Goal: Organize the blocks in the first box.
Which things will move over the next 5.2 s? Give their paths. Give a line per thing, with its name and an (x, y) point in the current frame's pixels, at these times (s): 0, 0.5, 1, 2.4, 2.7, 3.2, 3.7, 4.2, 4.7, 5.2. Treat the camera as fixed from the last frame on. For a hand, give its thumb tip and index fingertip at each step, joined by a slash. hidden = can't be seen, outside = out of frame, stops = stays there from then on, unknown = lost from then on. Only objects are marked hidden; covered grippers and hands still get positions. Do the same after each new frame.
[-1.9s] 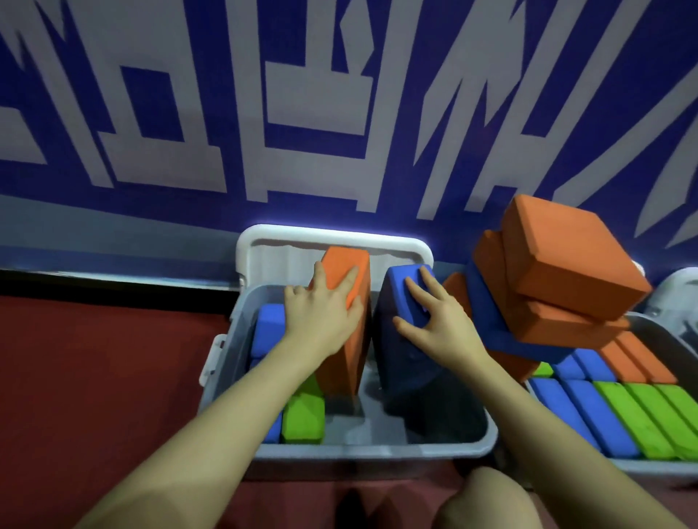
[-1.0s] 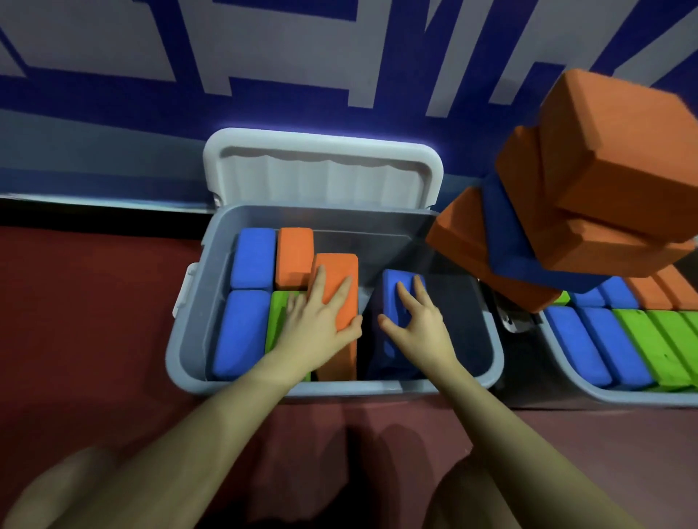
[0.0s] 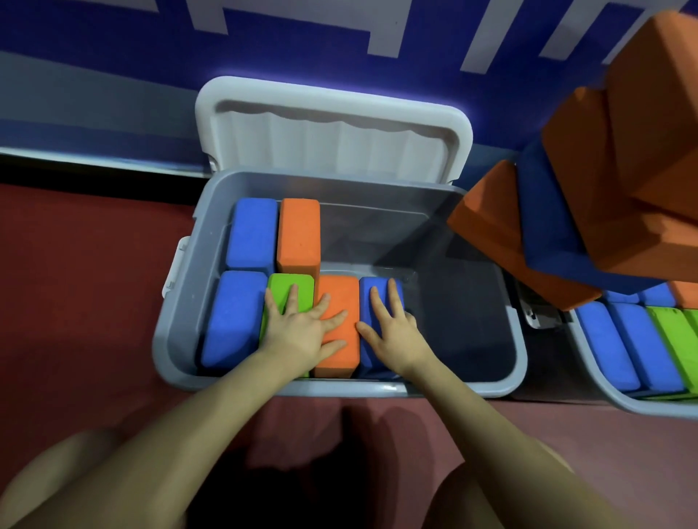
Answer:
orange foam block: (658, 115) (658, 115) (658, 115) (582, 68) (484, 102) (396, 62) (233, 211) (232, 237) (285, 195) (343, 203)
orange foam block: (616, 213) (616, 213) (616, 213) (654, 188) (623, 188) (585, 104) (343, 216) (331, 235) (372, 200) (419, 214)
left hand: (345, 337)/(346, 304) (343, 334)/(347, 300) (474, 233)/(474, 164) (631, 116)/outside (531, 150)/(552, 50) (417, 90)/(386, 19) (222, 183)/(195, 164) (240, 214)/(218, 161) (300, 179)/(280, 119) (369, 207)/(349, 171)
right hand: (360, 321)/(374, 286) (371, 309)/(377, 288) (588, 221)/(596, 165) (680, 208)/outside (593, 282)/(642, 199) (589, 125)/outside (322, 145)/(355, 82) (302, 245)/(317, 135) (362, 205)/(384, 123) (402, 217)/(430, 164)

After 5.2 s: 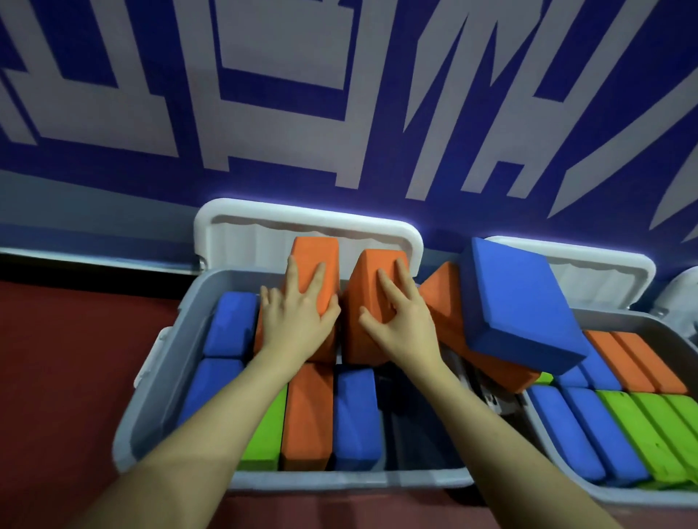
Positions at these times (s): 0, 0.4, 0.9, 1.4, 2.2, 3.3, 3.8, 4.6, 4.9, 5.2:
orange foam block: (314, 297) (310, 304) (310, 308) (309, 329) (308, 335) stops
orange foam block: (376, 305) (360, 310) (354, 318) (350, 325) (348, 333) (340, 334) stops
blue foam block: (520, 305) (520, 305) (520, 305) (520, 305) (520, 305) (520, 305) (505, 265) (387, 240) (380, 231) (377, 230)
orange foam block: (464, 327) (464, 327) (464, 327) (464, 327) (464, 327) (464, 327) (464, 327) (488, 322) (484, 322) (478, 310)
left hand: (333, 300)/(318, 270) (334, 304)/(322, 276) (334, 305)/(322, 285) (317, 349)/(318, 336) (320, 345)/(325, 323) (490, 357)/(507, 298) (463, 330)/(492, 256) (390, 263)/(367, 229) (387, 252)/(367, 227) (382, 248)/(359, 223)
right hand: (360, 308)/(381, 265) (341, 308)/(360, 273) (340, 310)/(355, 283) (334, 325)/(348, 294) (334, 330)/(338, 316) (492, 363)/(526, 313) (488, 317)/(515, 277) (416, 310)/(431, 267) (411, 315)/(419, 277) (417, 311)/(427, 275)

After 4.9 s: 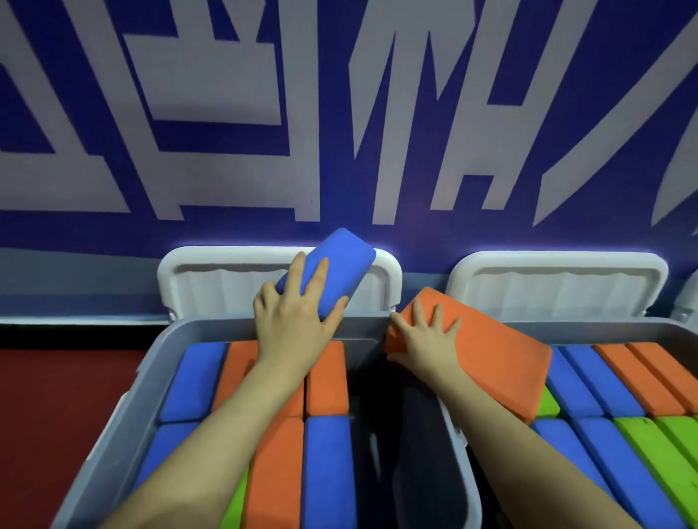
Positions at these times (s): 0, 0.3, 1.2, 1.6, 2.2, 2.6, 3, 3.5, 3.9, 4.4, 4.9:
blue foam block: (328, 273) (324, 272) (189, 311) (184, 360) (192, 370) (299, 311) (373, 297) (388, 311) (408, 314) (372, 356) (367, 371)
orange foam block: (472, 352) (460, 341) (276, 341) (257, 378) (301, 378) (390, 390) (393, 454) (381, 461) stops
left hand: (337, 295)/(317, 267) (330, 292)/(307, 265) (176, 304)/(158, 280) (176, 365)/(161, 340) (211, 353)/(204, 291) (313, 311)/(296, 255) (390, 320)/(376, 263) (422, 324)/(393, 275) (432, 346)/(410, 286) (398, 388)/(372, 341) (368, 404)/(370, 379)
right hand: (389, 352)/(394, 308) (390, 350)/(398, 309) (240, 345)/(273, 300) (205, 387)/(254, 341) (278, 372)/(301, 306) (367, 405)/(385, 358) (372, 479)/(387, 425) (357, 511)/(366, 438) (359, 511)/(365, 441) stops

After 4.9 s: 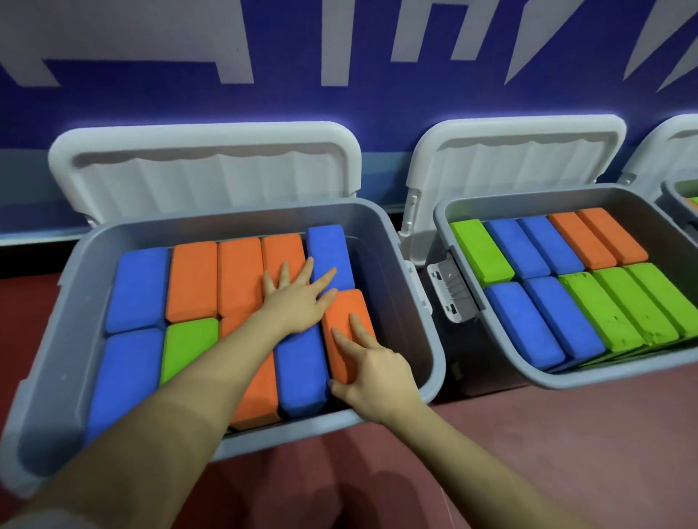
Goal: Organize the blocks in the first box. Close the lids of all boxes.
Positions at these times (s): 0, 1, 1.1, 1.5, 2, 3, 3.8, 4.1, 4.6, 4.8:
white plastic lid: (207, 175) (207, 175) (207, 175) (207, 175) (207, 175) (203, 173) (174, 131) (119, 48) (140, 98) (200, 189)
left hand: (334, 289)/(334, 266) (306, 307)/(299, 283) (306, 303)/(299, 276) (305, 306)/(300, 278) (240, 254)/(231, 229) (195, 168)/(181, 128) (140, 86)/(137, 56) outside outside outside
right hand: (329, 380)/(331, 323) (319, 302)/(320, 273) (318, 296)/(319, 267) (314, 294)/(316, 263) (293, 238)/(289, 211) (242, 163)/(238, 122) (223, 96)/(214, 61) outside outside outside

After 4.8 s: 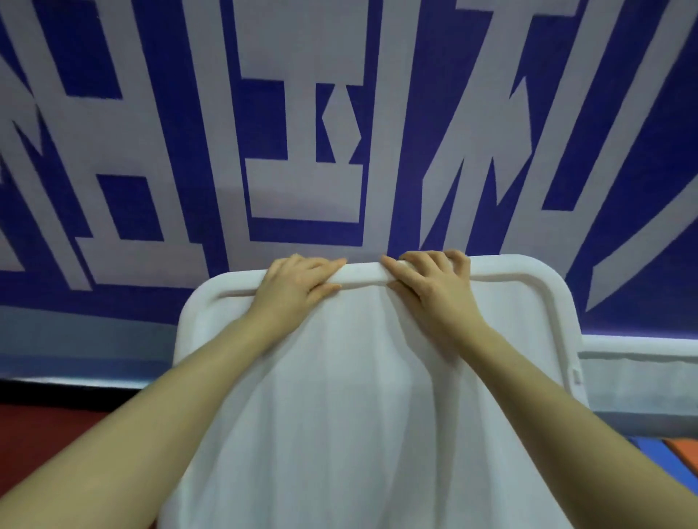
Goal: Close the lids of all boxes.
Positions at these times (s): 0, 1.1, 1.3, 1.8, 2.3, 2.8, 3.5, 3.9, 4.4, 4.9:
white plastic lid: (376, 420) (348, 510) (348, 513) (344, 525) (355, 519) stops
left hand: (340, 279)/(344, 255) (329, 392)/(326, 375) (327, 393)/(323, 375) (462, 465)/(452, 430) (480, 493)/(468, 448) (481, 495)/(469, 450) (451, 490)/(451, 454) (260, 478)/(259, 438) (209, 494)/(188, 445) (211, 489)/(196, 445)
right hand: (399, 280)/(386, 256) (372, 390)/(362, 380) (371, 394)/(363, 381) (502, 463)/(508, 441) (504, 469)/(503, 451) (502, 483)/(509, 464) (478, 489)/(487, 462) (302, 480)/(306, 454) (230, 482)/(247, 448) (229, 482)/(246, 449)

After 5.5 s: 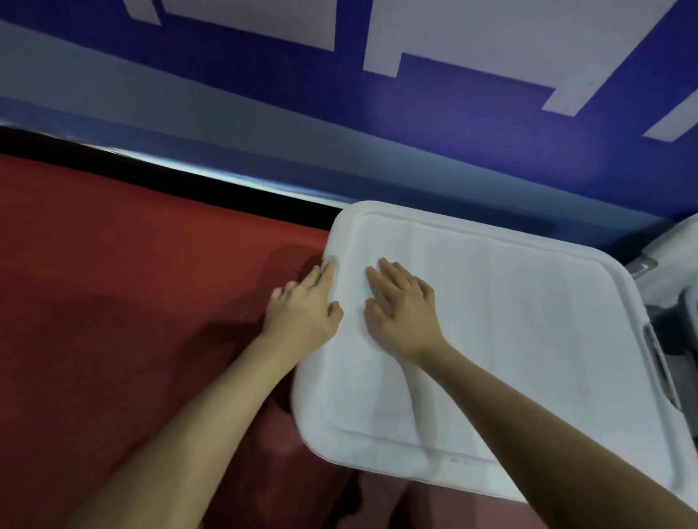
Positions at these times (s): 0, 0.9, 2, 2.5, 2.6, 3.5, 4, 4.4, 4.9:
white plastic lid: (671, 260) (671, 260) (671, 260) (671, 260) (671, 260) outside outside outside outside

